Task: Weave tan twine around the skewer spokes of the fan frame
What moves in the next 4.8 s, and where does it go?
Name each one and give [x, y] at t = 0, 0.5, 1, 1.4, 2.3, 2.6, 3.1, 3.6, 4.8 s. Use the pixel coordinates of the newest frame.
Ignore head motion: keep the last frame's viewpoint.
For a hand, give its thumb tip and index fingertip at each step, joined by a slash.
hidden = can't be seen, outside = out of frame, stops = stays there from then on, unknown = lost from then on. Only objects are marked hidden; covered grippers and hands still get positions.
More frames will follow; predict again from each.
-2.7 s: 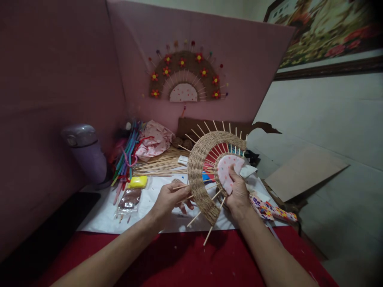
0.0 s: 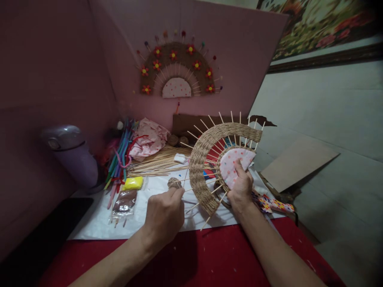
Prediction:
twine-woven skewer fan frame: [217, 159] [214, 161] [214, 163] [213, 164] [209, 168] [208, 168] [205, 169] [204, 169] [207, 167]
left hand: [177, 199]/[185, 194] [184, 201]/[192, 191] [185, 199]/[193, 190] [188, 200]/[196, 189] [202, 202]/[202, 203] [204, 204]/[203, 206] [208, 210]/[203, 217] [208, 210]/[204, 217] [206, 211]/[202, 212]
right hand: [235, 160]/[237, 157] [236, 161]/[235, 159] [235, 163]/[232, 162] [229, 165]/[225, 161] [223, 167]/[219, 164] [222, 167]/[217, 164] [220, 167]/[213, 166] [221, 167]/[215, 166] [224, 164]/[218, 161]

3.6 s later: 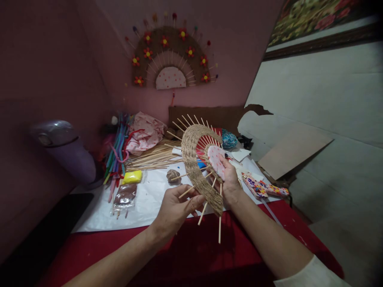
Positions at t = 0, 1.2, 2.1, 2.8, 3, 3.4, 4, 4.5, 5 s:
twine-woven skewer fan frame: [201, 159] [204, 157] [199, 157] [187, 163] [188, 166] [188, 167] [191, 166] [191, 168] [190, 170]
floral hot glue gun: [259, 187] [259, 187] [259, 187] [259, 187] [259, 187] [262, 188] [263, 184] [269, 177] [302, 178]
left hand: [205, 196]/[202, 204] [204, 198]/[200, 199] [192, 195]/[203, 186] [187, 186]/[194, 179] [188, 186]/[194, 179] [191, 189]/[198, 182] [192, 189]/[200, 182] stops
right hand: [218, 157]/[212, 156] [221, 154]/[215, 151] [215, 156]/[209, 155] [212, 149]/[209, 159] [235, 146]/[233, 152] [274, 197]/[264, 180] [274, 191]/[262, 180] [277, 189]/[268, 181] [295, 184]/[283, 181]

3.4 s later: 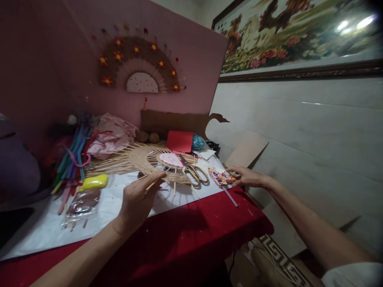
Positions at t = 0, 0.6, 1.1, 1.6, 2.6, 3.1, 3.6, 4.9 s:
floral hot glue gun: [223, 179] [223, 175] [226, 167] [243, 162] [206, 189] [206, 183] [204, 185] [201, 183]
left hand: [161, 181]/[167, 173] [162, 182]/[169, 173] [164, 182]/[171, 175] [163, 183]/[170, 176] [169, 188]/[175, 180] stops
right hand: [232, 184]/[224, 173] [231, 180]/[223, 173] [232, 177]/[227, 172] [241, 169]/[235, 169] [206, 199]/[210, 209] [207, 196]/[222, 206] [204, 200]/[222, 208] [201, 197]/[218, 205]

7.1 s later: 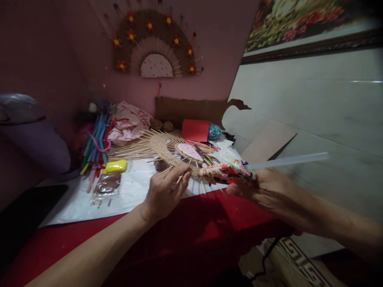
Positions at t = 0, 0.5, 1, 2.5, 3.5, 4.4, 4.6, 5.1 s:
twine-woven skewer fan frame: [175, 153] [175, 153] [177, 151] [176, 151] [169, 131] [184, 127] stops
floral hot glue gun: [230, 173] [239, 163] [245, 156] [237, 166] stops
left hand: [187, 176]/[194, 168] [188, 176]/[194, 167] [187, 175]/[194, 166] [185, 173]/[189, 163] [164, 166]/[159, 140] [173, 156]/[173, 163] [172, 156]/[172, 164] [173, 157]/[169, 168]

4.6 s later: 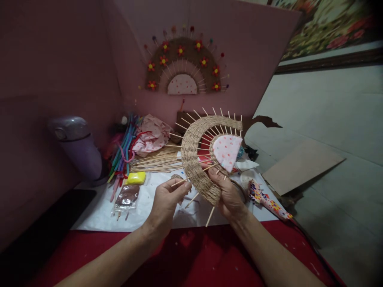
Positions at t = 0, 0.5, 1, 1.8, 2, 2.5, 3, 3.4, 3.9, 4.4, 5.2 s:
twine-woven skewer fan frame: [206, 154] [206, 154] [206, 155] [204, 157] [204, 157] [204, 156] [203, 157] [203, 157] [201, 161] stops

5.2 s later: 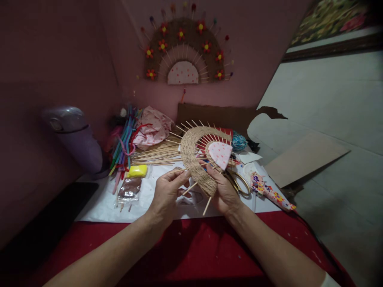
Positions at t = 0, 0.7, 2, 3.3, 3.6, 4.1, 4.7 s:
right hand: [206, 165]/[200, 161] [205, 166]/[199, 162] [205, 167]/[199, 163] [202, 173]/[199, 164] stops

